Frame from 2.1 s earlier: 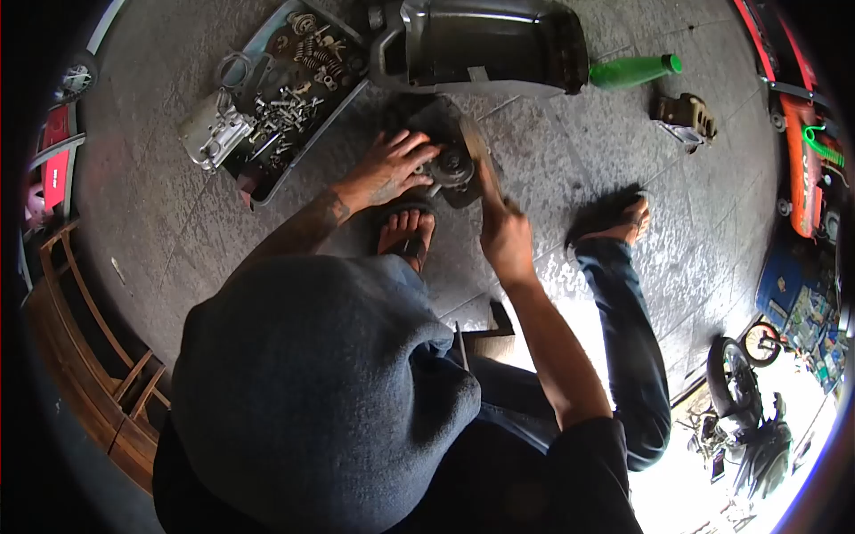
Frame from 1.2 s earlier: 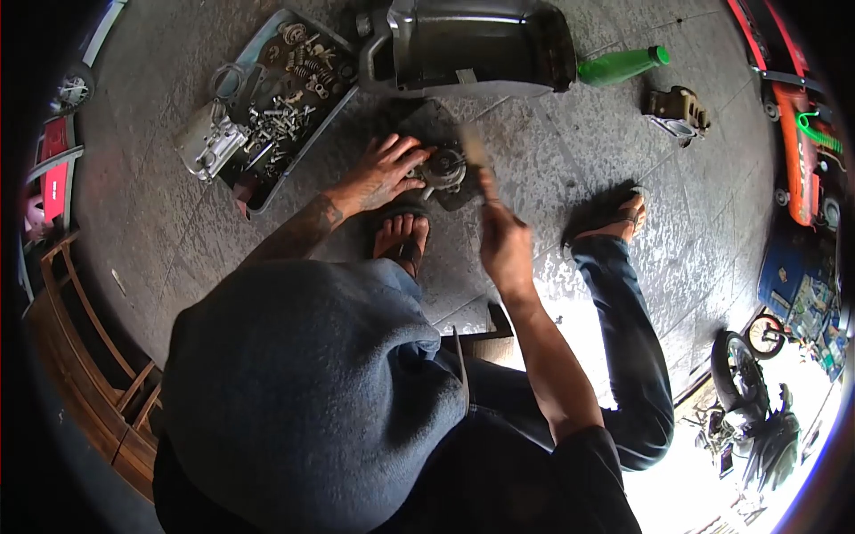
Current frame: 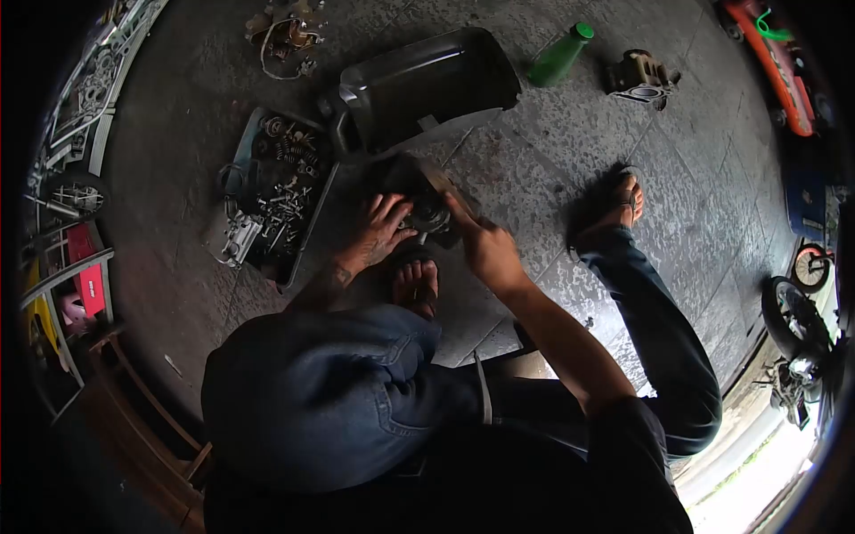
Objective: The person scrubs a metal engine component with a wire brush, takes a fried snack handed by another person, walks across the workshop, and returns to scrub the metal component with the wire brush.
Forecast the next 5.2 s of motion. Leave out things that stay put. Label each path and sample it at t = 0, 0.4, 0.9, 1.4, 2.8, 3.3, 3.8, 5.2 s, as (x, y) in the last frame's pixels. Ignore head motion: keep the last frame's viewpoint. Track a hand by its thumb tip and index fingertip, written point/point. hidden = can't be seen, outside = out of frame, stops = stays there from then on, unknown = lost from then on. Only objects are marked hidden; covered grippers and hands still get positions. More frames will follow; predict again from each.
silver metal engine pump housing: (426, 215) (427, 208) (379, 198) (378, 193) (438, 204) stops
wooden-handled wire brush: (448, 196) (523, 216) (538, 186) (526, 182) (525, 199) (492, 211) (480, 206) (483, 206)
left hand: (414, 231)/(412, 205) (414, 233)/(411, 206) (352, 232)/(410, 205) (372, 232)/(369, 197) (412, 199)/(429, 221) (431, 225)/(405, 204) (425, 226)/(405, 198) (425, 226)/(409, 195)
right hand: (476, 239)/(457, 202) (526, 258)/(523, 230) (535, 228)/(542, 197) (527, 230)/(534, 195) (526, 232)/(531, 208) (497, 251)/(501, 218) (479, 242)/(486, 209) (485, 239)/(491, 205)

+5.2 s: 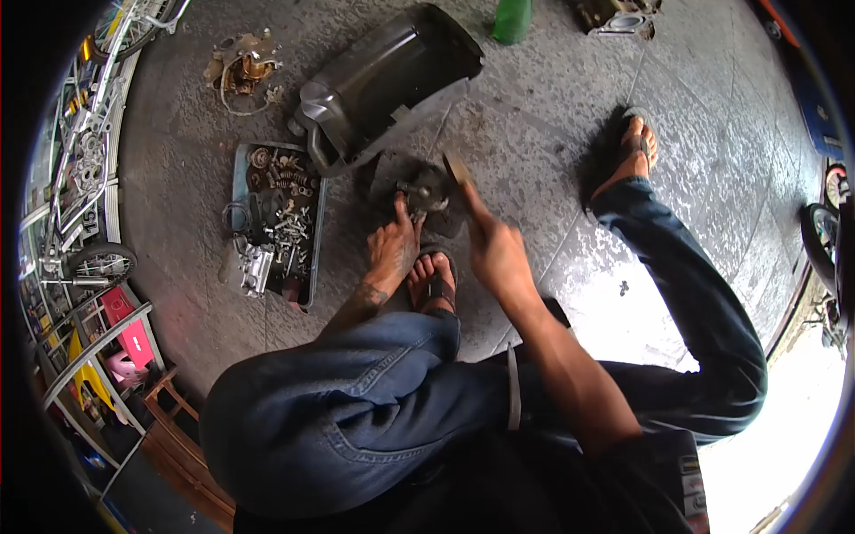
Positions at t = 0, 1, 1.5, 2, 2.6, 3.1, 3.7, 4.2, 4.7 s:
wooden-handled wire brush: (466, 190) (458, 190) (456, 169) (479, 164) (469, 161) (455, 165) (466, 173) (461, 173) (480, 181)
right hand: (477, 224)/(475, 186) (473, 222)/(466, 183) (466, 202)/(462, 165) (497, 213)/(490, 173) (487, 198)/(476, 159) (467, 192)/(459, 165) (479, 196)/(470, 172) (477, 213)/(471, 171) (509, 222)/(498, 189)

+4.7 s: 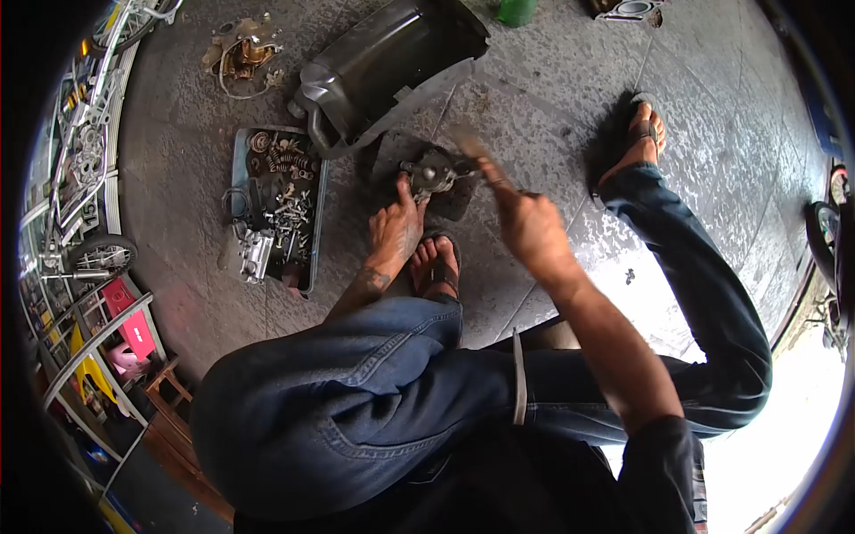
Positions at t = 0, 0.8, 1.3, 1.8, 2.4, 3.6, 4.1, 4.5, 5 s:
silver metal engine pump housing: (432, 175) (438, 182) (413, 191) (411, 182) (427, 185) (422, 169) (438, 168) stops
wooden-handled wire brush: (485, 162) (573, 142) (572, 143) (548, 150) (495, 169) (498, 161) (475, 178) (469, 139) (483, 188)
left hand: (424, 204)/(402, 176) (436, 211)/(455, 143) (411, 153)/(396, 153) (366, 195)/(369, 192) (439, 216)/(406, 179) (431, 184)/(407, 167) (436, 169)/(422, 169) stops
right hand: (516, 204)/(504, 170) (574, 180)/(579, 146) (572, 175)/(577, 143) (553, 184)/(555, 154) (504, 207)/(505, 173) (504, 202)/(510, 169) (484, 216)/(486, 182) (475, 188)/(476, 154) (482, 212)/(488, 180)

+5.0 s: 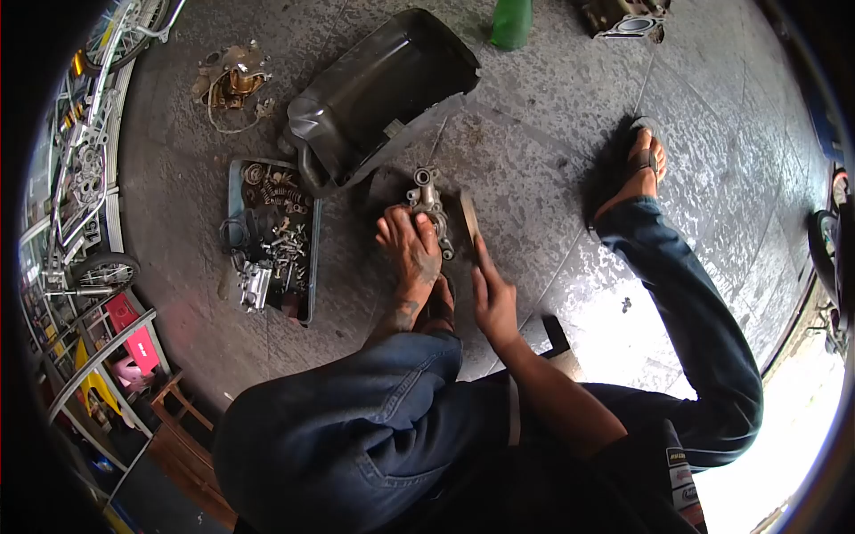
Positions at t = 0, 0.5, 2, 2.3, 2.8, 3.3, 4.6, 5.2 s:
wooden-handled wire brush: (474, 232) (459, 191) (471, 234) (473, 242) (456, 181) (473, 240) (453, 179) (463, 200)
right hand: (473, 256)/(479, 224) (464, 231)/(471, 196) (474, 261)/(480, 231) (474, 274)/(481, 240) (464, 240)/(466, 205) (475, 271)/(481, 240) (458, 220)/(463, 184) (465, 248)/(473, 216)

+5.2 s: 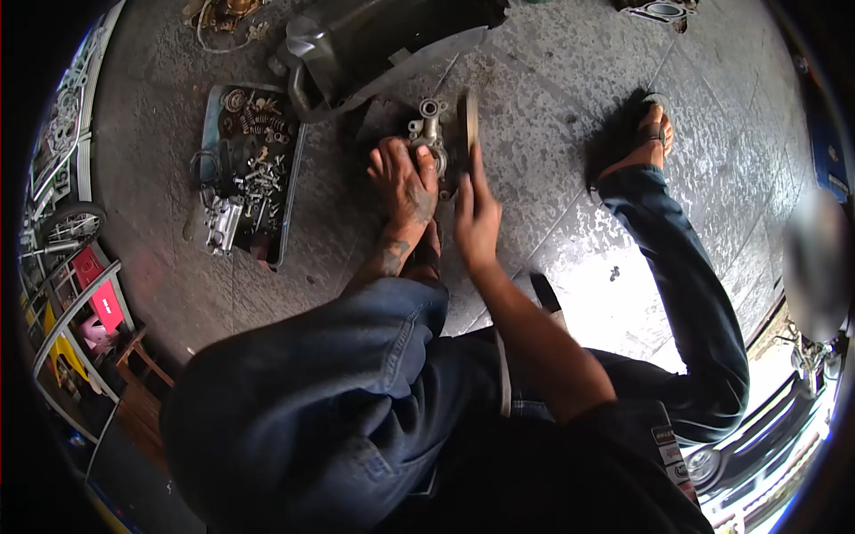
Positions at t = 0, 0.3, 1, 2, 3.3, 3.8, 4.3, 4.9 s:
silver metal engine pump housing: (430, 143) (431, 142) (430, 142) (427, 148) (437, 153) (461, 135) (466, 148) (468, 150)
wooden-handled wire brush: (473, 135) (474, 160) (468, 136) (566, 128) (496, 110) (481, 98) (500, 140) (509, 100)
left hand: (428, 148)/(413, 147) (429, 147)/(413, 144) (428, 149)/(411, 147) (453, 174)/(399, 142) (452, 179)/(415, 151) (470, 153)/(444, 119) (471, 171)/(446, 134) (467, 182)/(452, 137)
right hand: (469, 186)/(482, 153) (469, 200)/(483, 165) (465, 181)/(475, 146) (553, 164)/(575, 138) (504, 161)/(511, 112) (499, 140)/(490, 96) (505, 186)/(510, 143) (513, 136)/(519, 92)

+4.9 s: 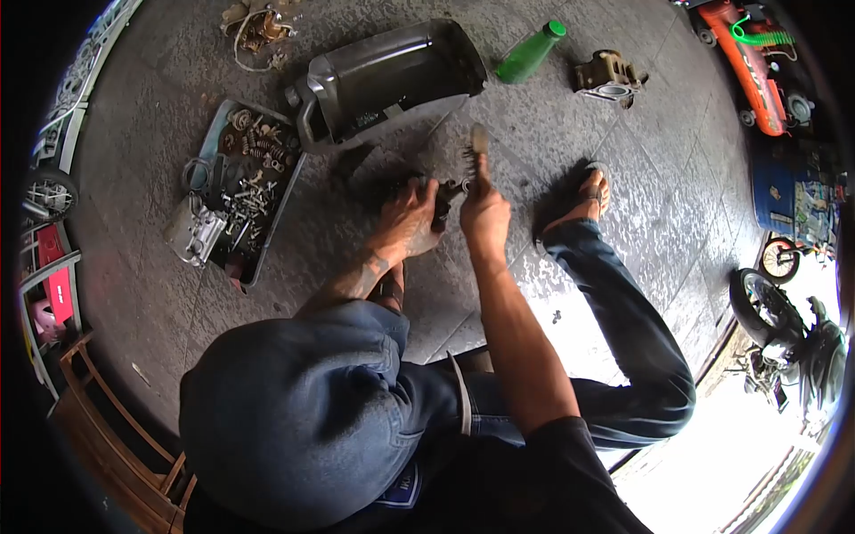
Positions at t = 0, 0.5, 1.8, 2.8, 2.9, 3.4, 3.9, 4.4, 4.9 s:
wooden-handled wire brush: (480, 162) (494, 179) (469, 177) (476, 192) (469, 194) (491, 166) (530, 156) (485, 186) (519, 189)
left hand: (438, 225)/(431, 187) (439, 219)/(429, 179) (439, 220)/(431, 189) (437, 220)/(427, 188) (440, 227)/(431, 192) (440, 219)/(431, 180) (449, 213)/(424, 168) (454, 204)/(452, 213) (459, 213)/(454, 200)
right hand: (479, 191)/(488, 156) (490, 214)/(500, 180) (467, 210)/(470, 184) (473, 234)/(485, 195) (466, 238)/(473, 198) (482, 191)/(498, 159) (515, 189)/(534, 162) (499, 215)/(516, 172) (535, 191)/(534, 197)

